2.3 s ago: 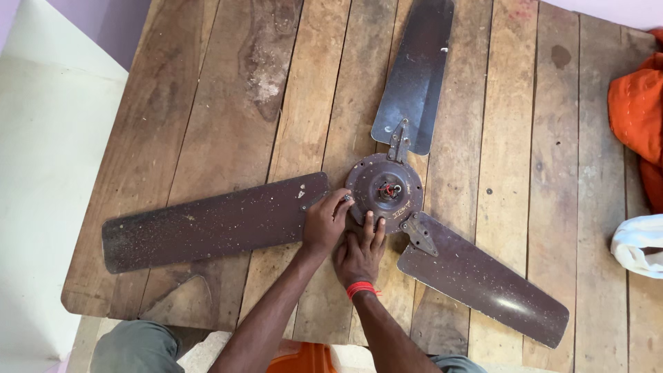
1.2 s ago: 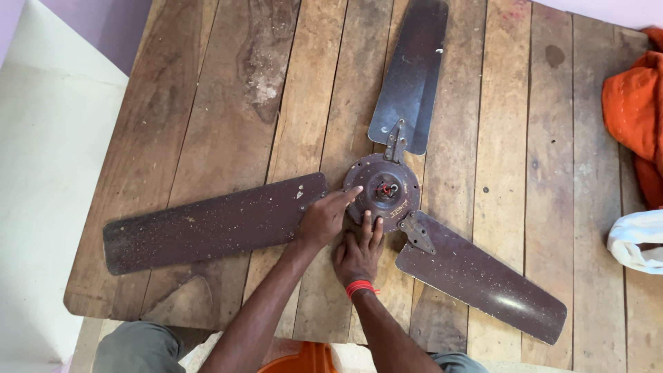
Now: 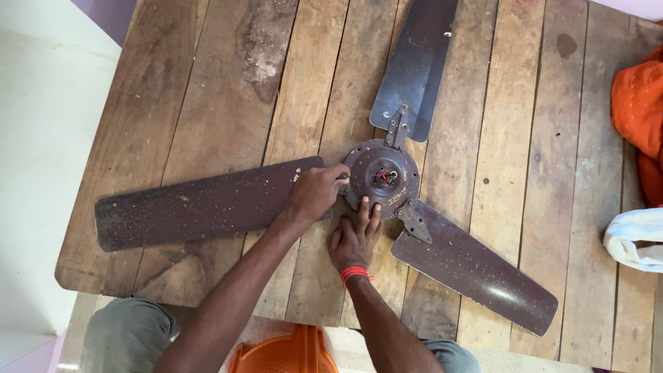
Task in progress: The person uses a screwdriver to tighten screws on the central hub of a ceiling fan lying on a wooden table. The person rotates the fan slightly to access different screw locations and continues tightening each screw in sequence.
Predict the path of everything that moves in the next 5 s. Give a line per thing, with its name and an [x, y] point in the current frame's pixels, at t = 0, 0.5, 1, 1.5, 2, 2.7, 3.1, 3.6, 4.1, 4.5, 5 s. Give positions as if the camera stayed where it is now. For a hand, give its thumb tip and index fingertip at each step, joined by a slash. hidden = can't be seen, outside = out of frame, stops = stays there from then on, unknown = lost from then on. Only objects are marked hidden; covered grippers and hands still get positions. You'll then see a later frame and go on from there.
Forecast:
small metal screwdriver: [343, 179] [348, 188] [355, 192] [355, 185] [349, 189] [344, 182] [346, 183] [347, 183] [353, 187] [346, 186] [354, 187]
left hand: [349, 180]/[346, 173] [350, 189]/[355, 177] [360, 192]/[359, 185] [359, 186]/[359, 177] [351, 191]/[352, 184] [346, 187]/[348, 174] [345, 184]/[350, 173] [351, 187]/[350, 176] [360, 190]/[355, 180] [340, 190]/[351, 181] [357, 191]/[358, 181]

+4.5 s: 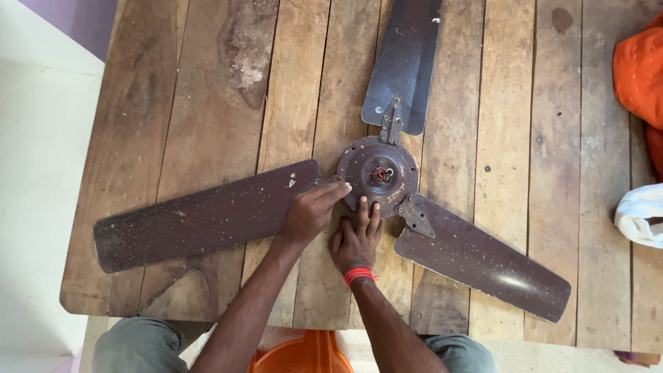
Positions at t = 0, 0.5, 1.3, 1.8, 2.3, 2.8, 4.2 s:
left hand: [337, 195]/[347, 185] [355, 194]/[355, 184] [348, 191]/[352, 177] [353, 193]/[355, 183] [350, 195]/[348, 186] [340, 191]/[355, 180] [343, 200]/[347, 192]
right hand: [341, 230]/[343, 222] [341, 230]/[342, 219] [341, 230]/[342, 221] [341, 231]/[342, 222] [340, 231]/[341, 222] [340, 231]/[342, 221] [364, 223]/[370, 228]

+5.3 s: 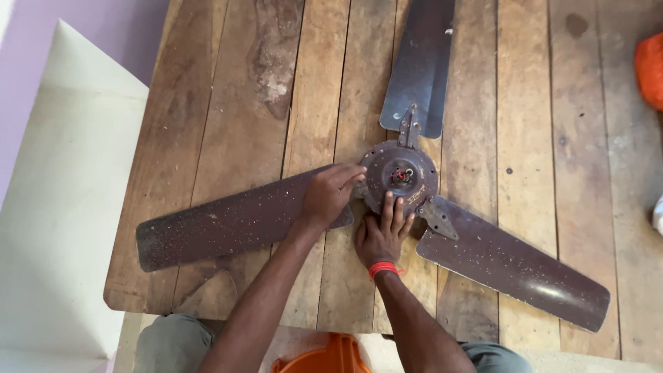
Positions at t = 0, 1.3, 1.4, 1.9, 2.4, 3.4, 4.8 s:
small metal screwdriver: [360, 175] [358, 178] [358, 176] [352, 175] [364, 169] [360, 172] [383, 174]
left hand: [362, 178]/[362, 168] [363, 179]/[361, 170] [369, 178]/[363, 169] [369, 180]/[358, 171] [369, 173]/[369, 161] [364, 177]/[361, 166] [386, 176]/[386, 169]

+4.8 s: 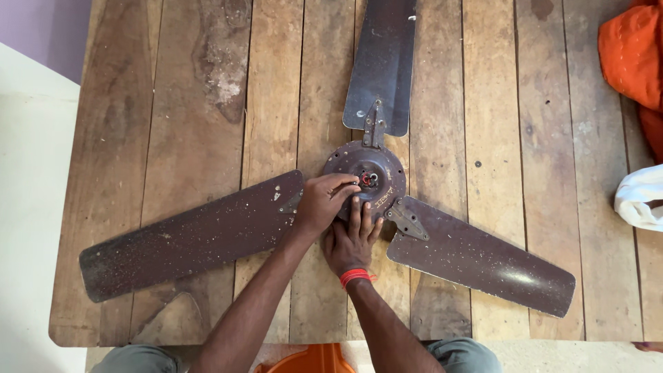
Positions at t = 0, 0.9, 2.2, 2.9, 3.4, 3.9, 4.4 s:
small metal screwdriver: [352, 184] [360, 182] [363, 181] [364, 182] [363, 184] [367, 180] [345, 235]
left hand: [355, 186]/[355, 179] [357, 184]/[360, 176] [354, 183]/[363, 173] [354, 184]/[365, 173] [355, 186]/[364, 177] [366, 182]/[365, 174] [345, 241]/[343, 231]

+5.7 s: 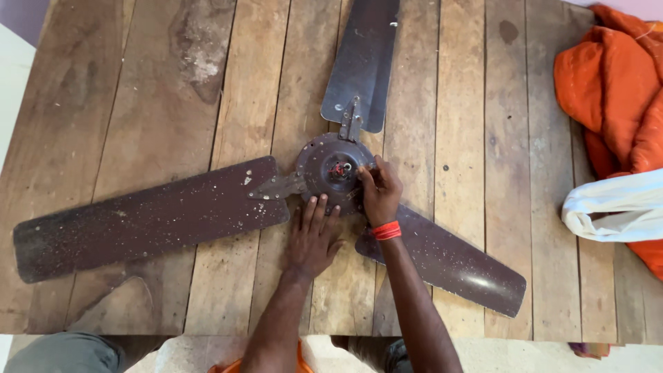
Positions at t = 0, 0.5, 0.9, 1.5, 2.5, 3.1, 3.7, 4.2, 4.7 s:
small metal screwdriver: [366, 171] [359, 164] [360, 161] [364, 158] [360, 173] [356, 169] [374, 159] [381, 204] [370, 202]
right hand: [363, 171]/[372, 158] [355, 167]/[361, 155] [354, 162]/[364, 151] [358, 160]/[360, 153] [366, 170]/[361, 179] [367, 167]/[359, 169] [376, 165]/[373, 162] [382, 205]/[384, 199] [376, 202]/[383, 197]

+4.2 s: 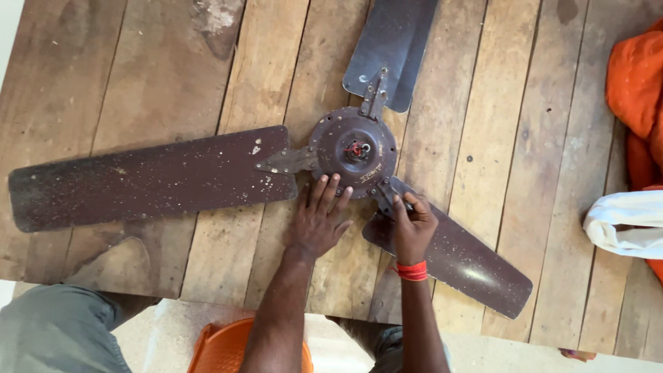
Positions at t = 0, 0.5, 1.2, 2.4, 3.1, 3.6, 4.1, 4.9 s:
small metal screwdriver: [397, 197] [386, 194] [380, 190] [386, 188] [389, 193] [392, 195] [383, 190] [383, 191]
right hand: [398, 199]/[401, 193] [392, 196]/[400, 191] [381, 193]/[383, 186] [389, 186]/[384, 189] [392, 198]/[393, 176] [387, 192]/[397, 192] [392, 191]/[385, 196] [380, 194]/[388, 188]

